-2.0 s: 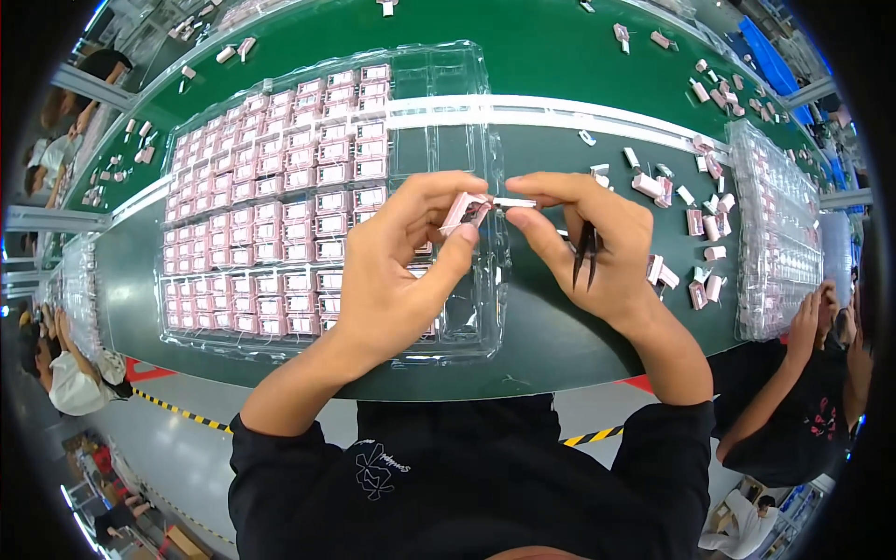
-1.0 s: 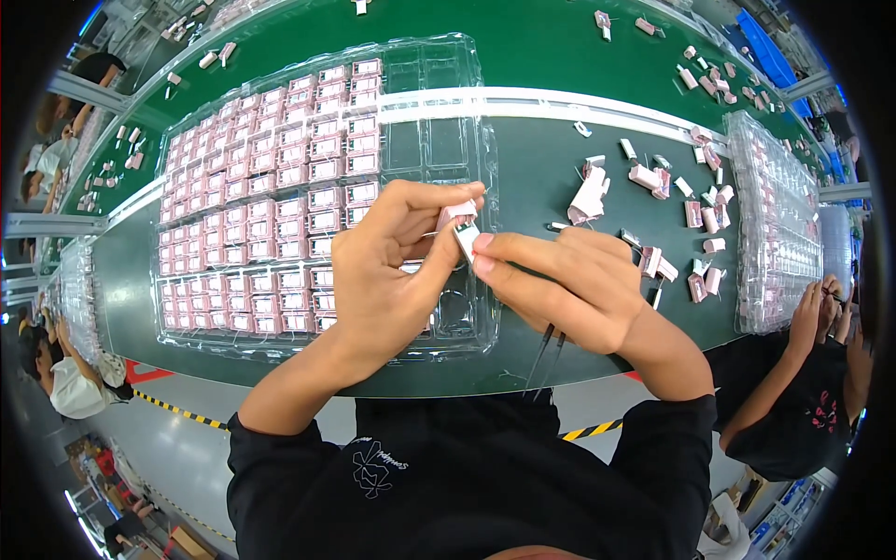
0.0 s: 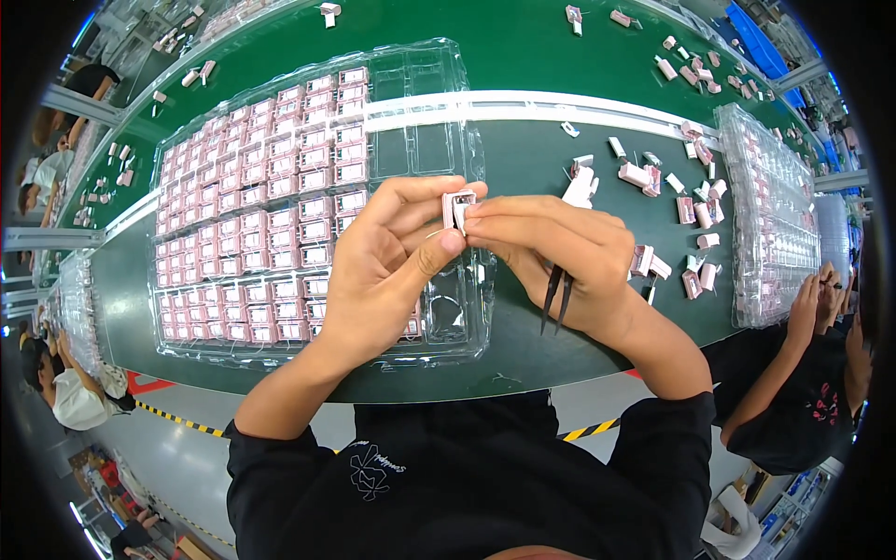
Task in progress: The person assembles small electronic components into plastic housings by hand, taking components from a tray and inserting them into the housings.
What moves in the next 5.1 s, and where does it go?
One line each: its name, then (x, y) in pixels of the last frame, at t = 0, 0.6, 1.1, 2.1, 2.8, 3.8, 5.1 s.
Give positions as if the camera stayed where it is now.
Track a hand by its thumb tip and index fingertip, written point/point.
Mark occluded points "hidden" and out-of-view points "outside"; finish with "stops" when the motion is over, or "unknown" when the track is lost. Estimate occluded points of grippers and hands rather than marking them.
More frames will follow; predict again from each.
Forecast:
black tweezers: (557, 295) (557, 246) (548, 242) (486, 358) (610, 181) (519, 216) (559, 231)
pink housing with wired battery: (459, 211) (450, 217) (449, 233) (437, 321) (448, 322) stops
pink housing with wired battery: (581, 183) (581, 183) (581, 183) (581, 183) (545, 172) (449, 203) (442, 207)
left hand: (460, 231)/(457, 179) (449, 232)/(446, 189) (411, 223)/(410, 136) (369, 192)/(376, 150) (436, 230)/(456, 190) (430, 197)/(451, 182) (418, 193)/(448, 179)
right hand: (486, 240)/(483, 222) (469, 250)/(487, 210) (476, 247)/(480, 223) (476, 333)/(465, 318) (558, 199)/(547, 165) (513, 228)/(516, 202) (517, 234)/(520, 220)

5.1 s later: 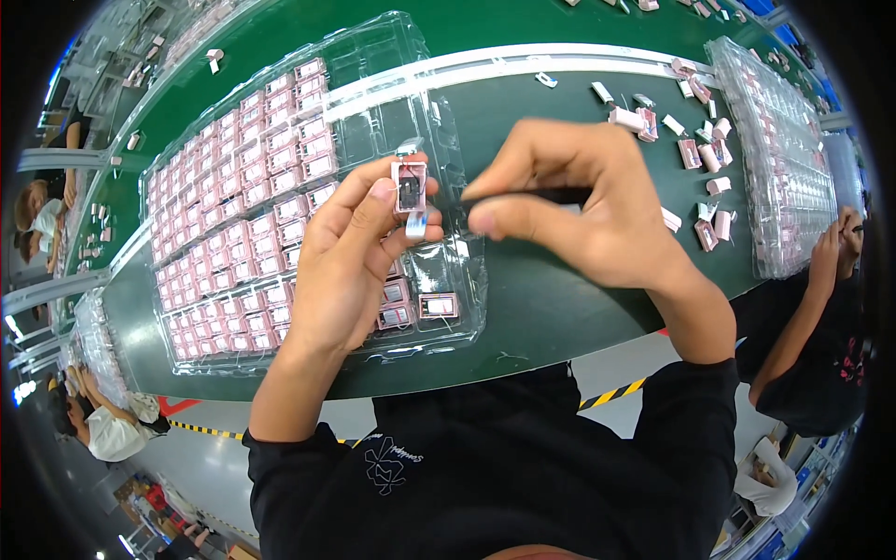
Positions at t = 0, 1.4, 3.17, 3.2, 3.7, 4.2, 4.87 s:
black tweezers: (539, 196) (562, 237) (501, 305) (501, 305) (541, 246) (540, 236) (566, 132)
pink housing with wired battery: (410, 188) (409, 237) (435, 201) (435, 200) (436, 198) (432, 211) hidden
left hand: (380, 178)/(416, 157) (441, 235)/(446, 216) (424, 228)/(421, 170) (425, 228)/(422, 170) (426, 218)/(418, 160) (434, 232)/(420, 181) (429, 251)/(409, 154)
right hand: (491, 206)/(493, 189) (493, 230)/(471, 206) (477, 240)/(465, 221) (478, 238)/(464, 219) (467, 224)/(453, 179) (465, 236)/(464, 205) (516, 143)/(519, 130)

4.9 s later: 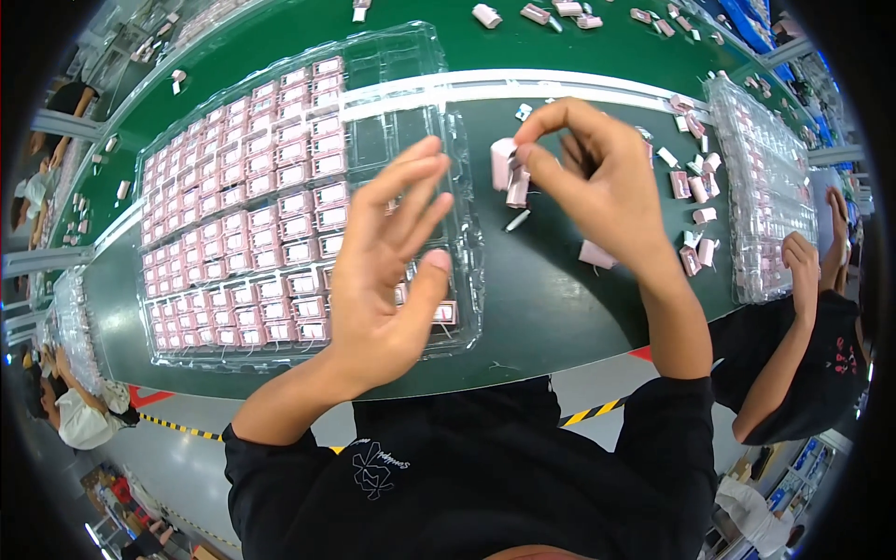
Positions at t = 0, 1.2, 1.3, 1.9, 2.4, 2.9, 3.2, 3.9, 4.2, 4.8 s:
black tweezers: (577, 157) (394, 169) (386, 178) (389, 188) (416, 167) (476, 148) (507, 140) hidden hidden (563, 184)
pink housing with wired battery: (518, 186) (518, 186) (518, 186) (518, 186) (518, 186) (518, 186) (518, 186) (511, 177) (555, 175) (487, 218)
left hand: (440, 257)/(434, 159) (534, 396)/(534, 386) (536, 395)/(533, 384) (535, 390)/(534, 381) (530, 390)/(530, 381) (486, 373)/(520, 369) (453, 285)/(459, 248) (429, 238)/(432, 197) (448, 243)/(454, 208) (470, 226)/(486, 196)
right hand: (529, 161)/(533, 150) (409, 168)/(374, 161) (405, 176)/(369, 168) (403, 187)/(378, 164) (418, 171)/(408, 156) (529, 194)/(505, 174) (529, 169)/(521, 142) (536, 206)/(532, 176) (553, 203)/(551, 168) (512, 210)/(530, 240)

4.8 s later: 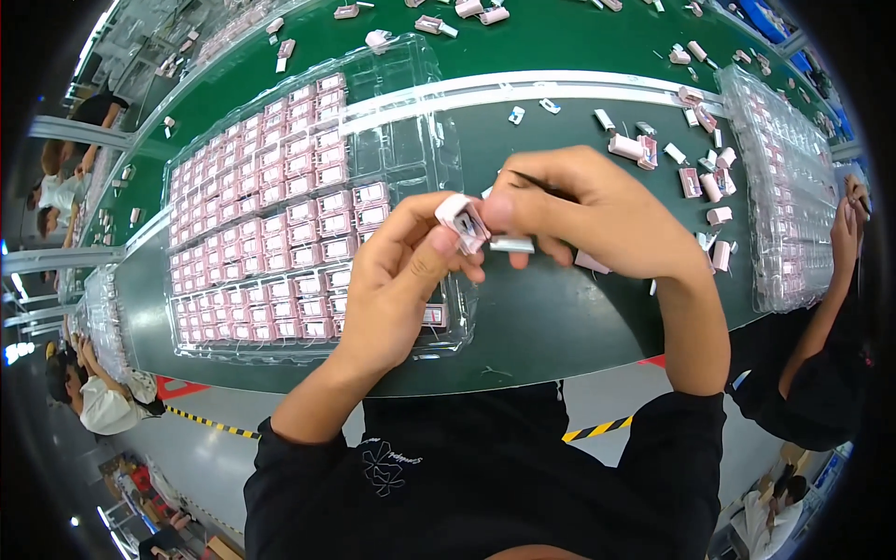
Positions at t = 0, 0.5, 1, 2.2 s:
black tweezers: (539, 185) (553, 173) (506, 194) (454, 236)
pink housing with wired battery: (463, 223) (478, 243) (432, 206) (435, 213)
left hand: (448, 230)/(469, 202) (450, 230)/(502, 237) (410, 207)/(444, 188) (407, 210)/(435, 191)
right hand: (479, 213)/(514, 243) (489, 197)/(500, 189) (518, 211)/(504, 169) (493, 246)/(514, 242)

